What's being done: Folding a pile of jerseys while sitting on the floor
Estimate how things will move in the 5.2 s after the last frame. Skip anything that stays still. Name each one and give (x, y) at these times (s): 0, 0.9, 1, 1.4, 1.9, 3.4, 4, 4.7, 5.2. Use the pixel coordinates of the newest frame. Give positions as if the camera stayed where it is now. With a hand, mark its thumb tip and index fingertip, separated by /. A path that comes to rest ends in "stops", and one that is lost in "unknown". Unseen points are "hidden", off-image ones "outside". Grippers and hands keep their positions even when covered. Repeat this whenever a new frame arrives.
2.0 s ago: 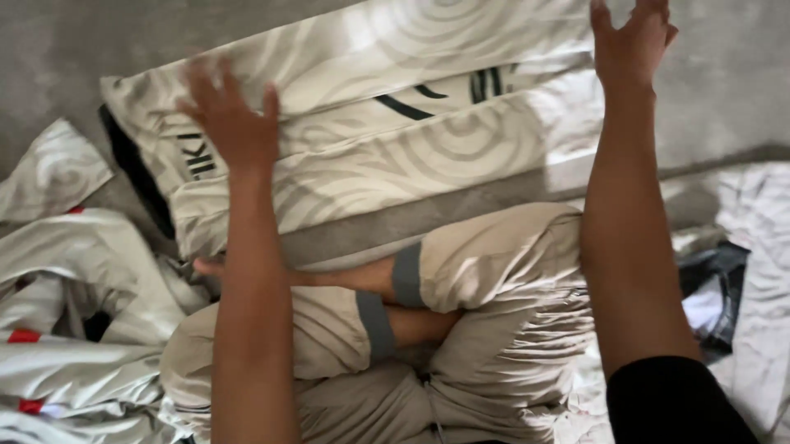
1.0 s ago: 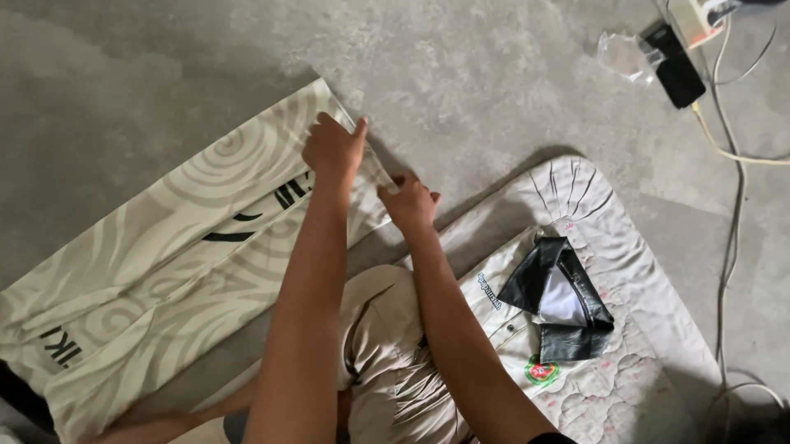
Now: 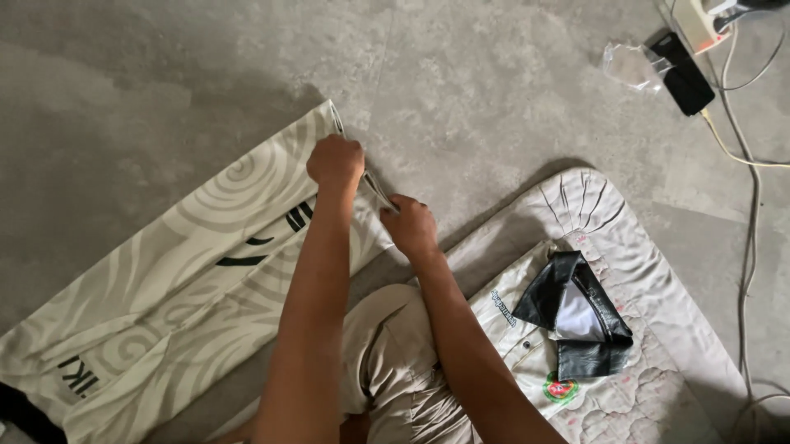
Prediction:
cream swirl-patterned polo jersey with black collar: (204, 277) (157, 317) (155, 313) (164, 311) (161, 312) (148, 317) (152, 316) (155, 313) (164, 312)
left hand: (353, 147)/(344, 155) (217, 297)/(195, 291) (235, 313)/(225, 306) (288, 306)/(273, 303) (211, 300)/(164, 298) (319, 289)/(316, 291) (316, 294)/(316, 292) (338, 296)/(324, 285) (334, 285)/(338, 283)
right hand: (380, 215)/(385, 206) (258, 290)/(261, 262) (264, 252)/(260, 230) (216, 222)/(206, 194) (240, 237)/(226, 203) (229, 205)/(230, 184) (250, 196)/(244, 177) (262, 189)/(272, 184) (250, 207)/(256, 192)

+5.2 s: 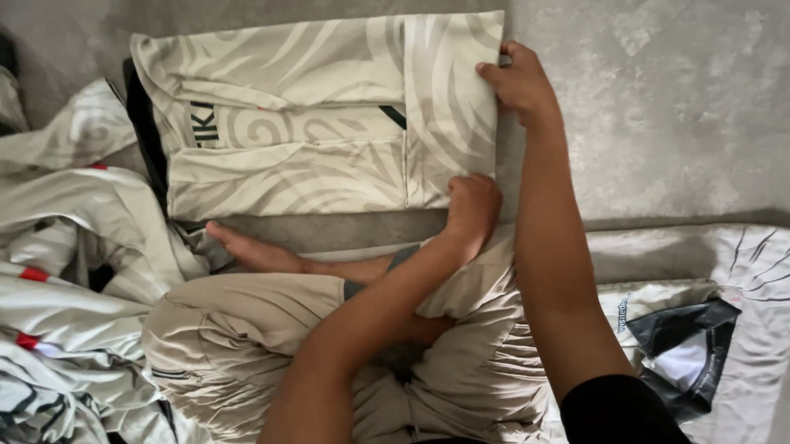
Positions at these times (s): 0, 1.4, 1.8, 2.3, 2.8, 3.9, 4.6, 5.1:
cream swirl-patterned polo jersey with black collar: (323, 120) (371, 115) (373, 99) (380, 131) (387, 154) (384, 144) (383, 142) (384, 137)
left hand: (477, 192)/(479, 193) (362, 214)/(347, 220) (337, 158)/(310, 157) (338, 211)/(316, 192) (297, 155)/(276, 137) (292, 97)/(282, 95) (292, 96)/(284, 95) (295, 100)/(287, 108)
right hand: (479, 64)/(486, 52) (408, 45)/(405, 7) (469, 119)/(493, 112) (457, 208)/(472, 198) (468, 135)/(489, 109) (454, 67)/(466, 64) (449, 84)/(457, 72) (449, 101)/(466, 91)

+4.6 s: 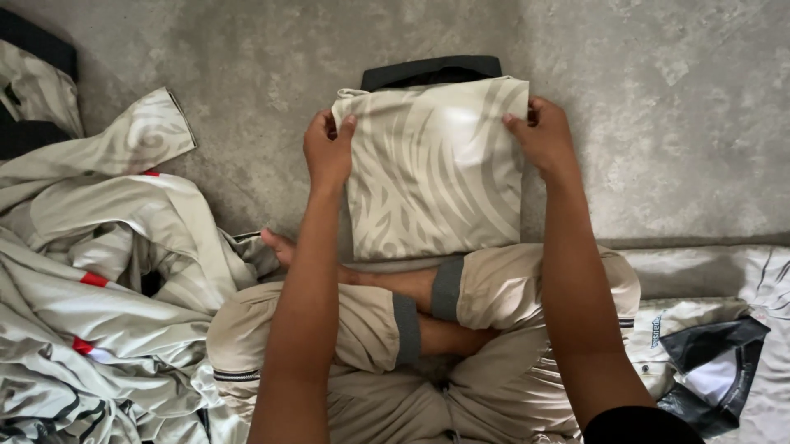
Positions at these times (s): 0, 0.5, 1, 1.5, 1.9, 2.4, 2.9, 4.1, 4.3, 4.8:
left hand: (351, 119)/(341, 117) (353, 123)/(342, 129) (335, 138)/(329, 154) (368, 217)/(347, 213) (375, 260)/(353, 234) (383, 226)/(342, 206) (384, 208)/(358, 197) (365, 199)/(348, 194) (340, 167)/(333, 166) (350, 105)/(341, 112)
right hand: (506, 113)/(510, 101) (502, 128)/(516, 118) (526, 134)/(526, 138) (506, 208)/(516, 187) (507, 217)/(521, 190) (497, 209)/(511, 192) (492, 212)/(508, 190) (505, 193)/(510, 180) (514, 153)/(539, 130) (505, 84)/(516, 83)

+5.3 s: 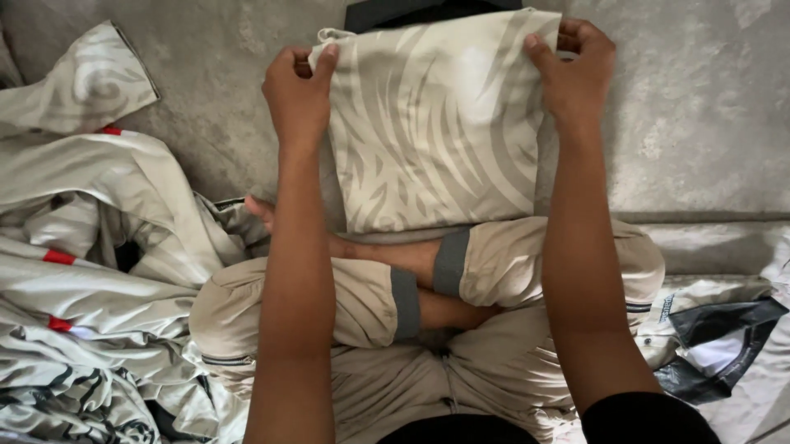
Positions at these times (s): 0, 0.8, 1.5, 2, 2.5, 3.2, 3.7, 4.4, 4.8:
cream swirl-patterned polo jersey with black collar: (438, 117) (432, 108) (433, 105) (435, 93) (433, 91) (390, 89) (434, 101) (446, 86) (446, 96)
left hand: (328, 45)/(322, 62) (323, 56)/(320, 65) (344, 88)/(336, 86) (417, 86)/(397, 38) (426, 79)/(406, 36) (415, 69)/(410, 62) (334, 34)/(359, 16) (354, 70)/(331, 62) (339, 61)/(324, 77)
right hand: (531, 36)/(542, 29) (513, 60)/(529, 58) (510, 64)/(519, 80) (452, 80)/(473, 26) (522, 56)/(543, 34) (429, 134)/(405, 110) (510, 58)/(509, 54) (524, 107)/(543, 69) (520, 68)/(536, 49)

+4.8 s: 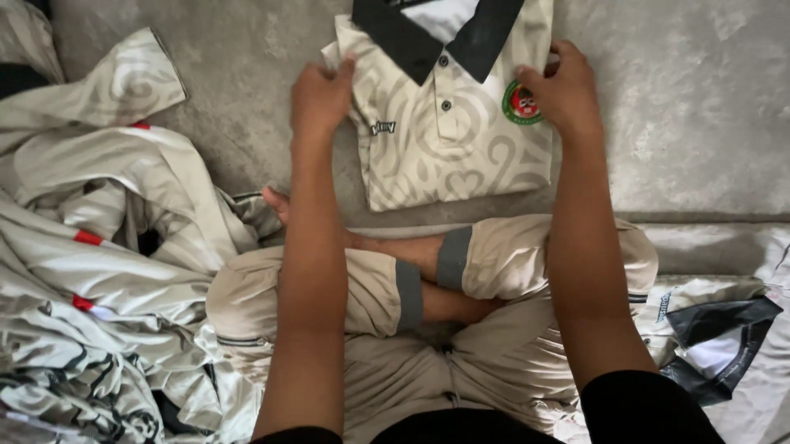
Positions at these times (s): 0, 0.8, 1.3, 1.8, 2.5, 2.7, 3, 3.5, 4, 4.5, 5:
cream swirl-patterned polo jersey with black collar: (451, 92) (450, 86) (446, 89) (443, 99) (441, 99) (443, 94) (446, 96) (449, 87) (448, 91) (436, 117) (442, 113)
left hand: (352, 58)/(337, 74) (362, 58)/(358, 80) (356, 51)/(345, 67) (344, 47)/(339, 65) (344, 43)/(342, 27) (339, 41)/(313, 3) (355, 51)/(315, 20) (355, 134)/(348, 142) (368, 158)/(337, 132) (415, 184)/(385, 156) (466, 133)/(451, 99)
right hand: (519, 67)/(534, 51) (540, 39)/(550, 28) (530, 49)/(532, 28) (534, 37)/(541, 22) (527, 45)/(538, 38) (546, 30)/(563, 16) (520, 44)/(537, 7) (518, 145)/(530, 126) (536, 152)/(552, 124) (488, 161)/(498, 158) (429, 66)/(428, 66)

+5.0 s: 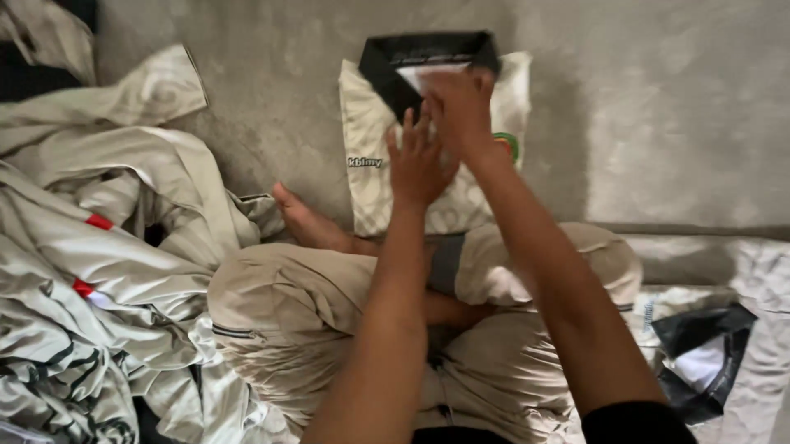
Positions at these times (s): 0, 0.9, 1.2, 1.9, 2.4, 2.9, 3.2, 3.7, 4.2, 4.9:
left hand: (454, 154)/(441, 123) (453, 138)/(444, 101) (453, 142)/(443, 103) (451, 142)/(443, 104) (453, 141)/(445, 104) (452, 151)/(433, 123) (452, 147)/(436, 120) (451, 142)/(444, 107) (448, 145)/(446, 108) (360, 169)/(335, 152)
right hand: (421, 93)/(420, 94) (420, 27)/(431, 36) (442, 36)/(454, 19) (478, 34)/(477, 28) (430, 62)/(438, 23) (364, 91)/(370, 41) (392, 63)/(421, 25) (441, 55)/(477, 24) (472, 142)/(520, 103) (477, 170)/(494, 153)

